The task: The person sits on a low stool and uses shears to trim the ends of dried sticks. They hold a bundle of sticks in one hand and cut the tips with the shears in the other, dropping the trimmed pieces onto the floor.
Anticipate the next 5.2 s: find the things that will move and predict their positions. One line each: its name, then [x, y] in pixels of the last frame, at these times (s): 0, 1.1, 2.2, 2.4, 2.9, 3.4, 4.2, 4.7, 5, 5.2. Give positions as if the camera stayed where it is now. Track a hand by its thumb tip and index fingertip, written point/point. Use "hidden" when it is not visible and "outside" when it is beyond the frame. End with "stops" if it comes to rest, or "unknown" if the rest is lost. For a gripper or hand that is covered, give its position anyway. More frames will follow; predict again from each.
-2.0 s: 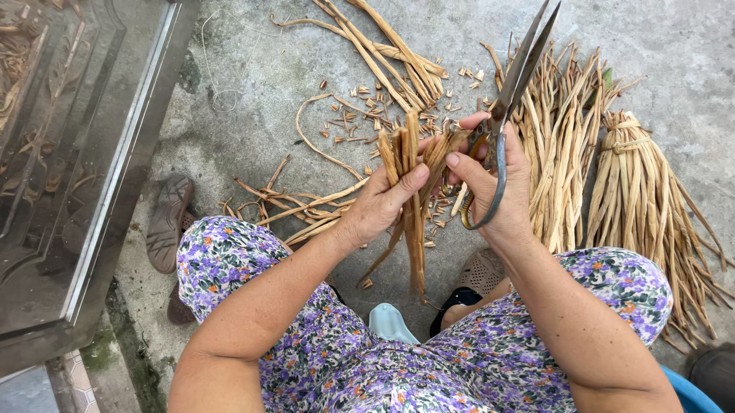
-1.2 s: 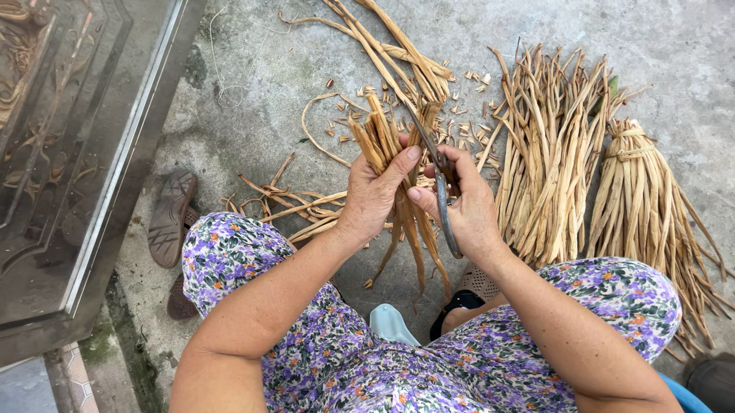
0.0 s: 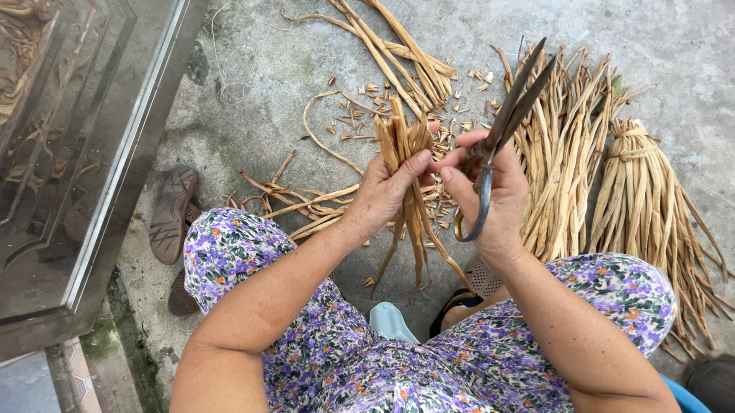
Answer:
large metal shears: [488, 145] [479, 137] [441, 149] [482, 138] [482, 133] [498, 124] [439, 153] [435, 148] [444, 151] [477, 142]
handful of dried tan sticks: [411, 189] [407, 189] [406, 188] [407, 189] [422, 205] [406, 199] [400, 190] stops
left hand: [425, 157]/[433, 130] [421, 160]/[423, 154] [416, 147]/[418, 143] [417, 149]/[423, 148] [453, 195]/[450, 143] [431, 171]/[435, 157] [408, 145]/[409, 141] [414, 145]/[415, 144] [411, 145]/[415, 143] [418, 144]/[420, 141]
right hand: [444, 172]/[460, 142] [436, 167]/[455, 134] [419, 182]/[430, 166] [438, 162]/[457, 138] [440, 167]/[459, 135] [450, 166]/[468, 130] [412, 183]/[436, 150] [413, 183]/[425, 158] [421, 177]/[429, 162] [432, 167]/[452, 141]

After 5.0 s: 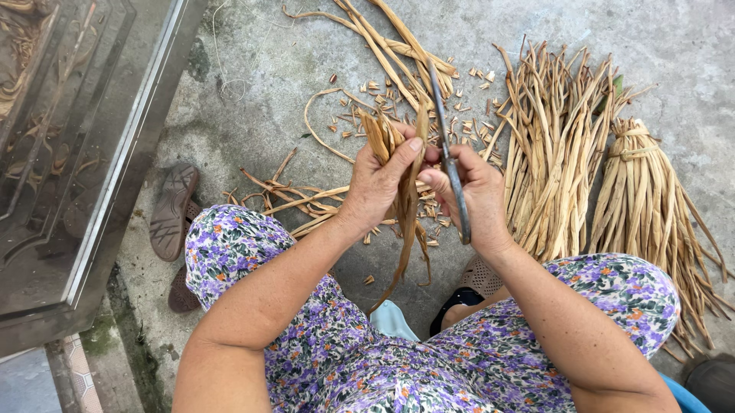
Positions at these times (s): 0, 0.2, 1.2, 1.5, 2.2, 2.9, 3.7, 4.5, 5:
large metal shears: [446, 149] [479, 141] [523, 108] [517, 111] [492, 144] [483, 139] [436, 160] [474, 130] [577, 105]
handful of dried tan sticks: [405, 189] [405, 190] [414, 183] [415, 187] [418, 191] [405, 185] [392, 177] [424, 175] [466, 175]
left hand: [413, 143]/[417, 141] [420, 142]/[421, 139] [439, 171]/[425, 151] [437, 172]/[434, 147] [440, 176]/[441, 166] [422, 155]/[428, 143] [404, 134]/[407, 130] [456, 190]/[443, 107] [469, 198]/[470, 182]
right hand: [422, 176]/[431, 160] [434, 166]/[454, 139] [466, 148]/[489, 114] [456, 159]/[488, 111] [447, 165]/[476, 132] [439, 172]/[468, 124] [411, 191]/[435, 153] [425, 186]/[458, 132] [513, 141]/[550, 116]

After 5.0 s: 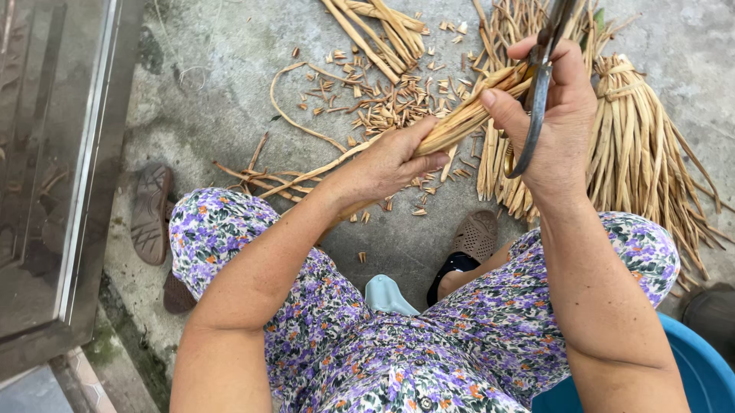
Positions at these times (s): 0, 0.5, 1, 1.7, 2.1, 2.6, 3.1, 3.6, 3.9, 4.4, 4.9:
large metal shears: [546, 40] [414, 159] [612, 81] [581, 150] [632, 94] [522, 92] [504, 83] [452, 65] [467, 54] [437, 54] [463, 58]
handful of dried tan sticks: [442, 135] [410, 179] [573, 58] [553, 125] hidden hidden hidden hidden hidden hidden hidden
small bunch of dried tan sticks: hidden hidden [341, 171] [341, 171] [341, 171] [342, 183] [338, 115] [346, 114] [342, 105] [376, 115] [387, 112]
left hand: [447, 159]/[447, 142] [414, 196]/[419, 172] [274, 48]/outside [298, 144]/[290, 129] [325, 170]/[331, 160] [346, 187]/[347, 177] [359, 127]/[356, 117] [368, 125]/[369, 112] [357, 106]/[359, 94] [406, 129]/[404, 116] [389, 131]/[408, 108]
right hand: [483, 90]/[519, 57] [434, 193]/[436, 154] [576, 99]/[595, 85] [563, 158]/[584, 160] [595, 114]/[612, 97] [504, 130]/[515, 112] [487, 114]/[497, 102] [421, 107]/[436, 83] [422, 82]/[440, 62] [403, 109]/[422, 72] [426, 95]/[447, 59]

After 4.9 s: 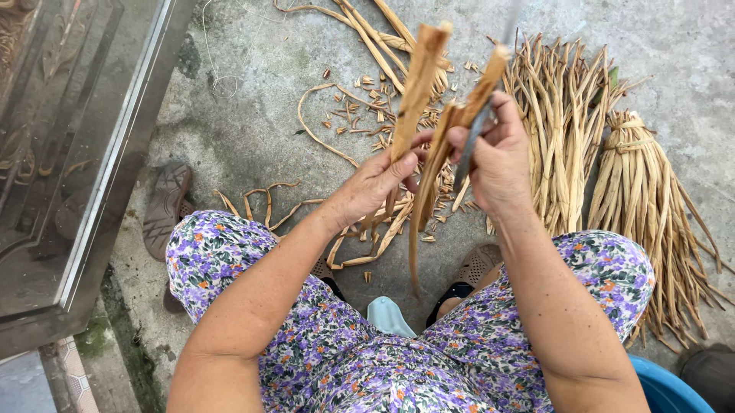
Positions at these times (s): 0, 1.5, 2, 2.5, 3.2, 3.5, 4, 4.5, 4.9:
large metal shears: [489, 101] [460, 119] [440, 151] [430, 158] [481, 145] [496, 129] [460, 146] [480, 137] [436, 163]
small bunch of dried tan sticks: [416, 143] [394, 161] [376, 162] [384, 164] [398, 177] [416, 188] [404, 182] [397, 176] [383, 169]
left hand: [414, 161]/[432, 140] [417, 156]/[421, 136] [391, 134]/[390, 122] [402, 142]/[398, 132] [425, 155]/[422, 142] [451, 203]/[438, 147] [440, 191]/[424, 142] [425, 171]/[426, 159] [401, 148]/[403, 135]
right hand: [450, 130]/[473, 100] [427, 157]/[441, 123] [412, 191]/[442, 136] [406, 195]/[434, 148] [439, 168]/[459, 137] [450, 158]/[473, 128] [426, 177]/[443, 143] [436, 170]/[459, 135] [406, 200]/[435, 154]

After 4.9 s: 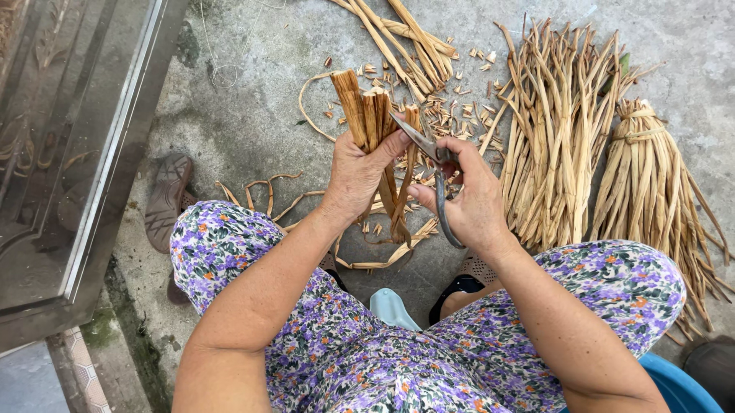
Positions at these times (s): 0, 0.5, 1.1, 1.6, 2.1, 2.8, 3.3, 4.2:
large metal shears: [440, 154] [437, 158] [492, 136] [515, 118] [491, 141] [438, 154] [436, 158] [522, 103]
small bunch of dried tan sticks: [386, 161] [388, 160] [416, 180] [411, 174] [411, 174] [391, 164] [392, 165] [431, 186]
left hand: [404, 138]/[407, 125] [410, 134]/[411, 130] [444, 175]/[440, 124] [434, 161]/[415, 102] [439, 174]/[437, 160] [402, 132]/[404, 125] [405, 128]/[409, 125] [463, 193]/[453, 158]
right hand: [409, 191]/[439, 145] [411, 188]/[429, 154] [440, 166]/[468, 128] [455, 155]/[483, 117] [444, 161]/[472, 128] [407, 191]/[438, 144] [410, 191]/[434, 150] [465, 143]/[489, 110]

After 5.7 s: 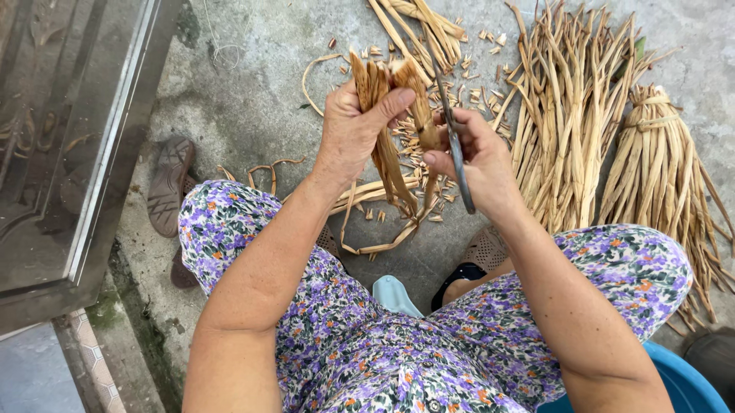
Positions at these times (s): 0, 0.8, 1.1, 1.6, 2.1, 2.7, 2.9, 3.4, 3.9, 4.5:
large metal shears: [450, 124] [513, 126] [523, 118] [454, 134] [450, 137] [476, 112] [451, 131] [498, 122] [625, 114] [624, 152]
small bunch of dried tan sticks: [390, 138] [424, 153] [428, 164] [405, 149] [404, 148] [395, 140] [401, 129] [449, 123] [609, 126] [588, 154]
left hand: [406, 94]/[405, 86] [452, 157]/[446, 134] [454, 158]/[455, 135] [422, 114]/[424, 105] [420, 112]/[421, 104] [409, 101]/[412, 94] [428, 124]/[425, 105] [472, 238]/[489, 219] [391, 132]/[384, 89] [351, 175]/[352, 159]
right hand: [425, 159]/[439, 119] [462, 149]/[492, 110] [473, 141]/[496, 108] [425, 172]/[451, 124] [421, 174]/[443, 129] [455, 134]/[452, 136] [456, 144]/[430, 160] [464, 170]/[461, 134] [603, 149]/[626, 111] [607, 172]/[628, 169]

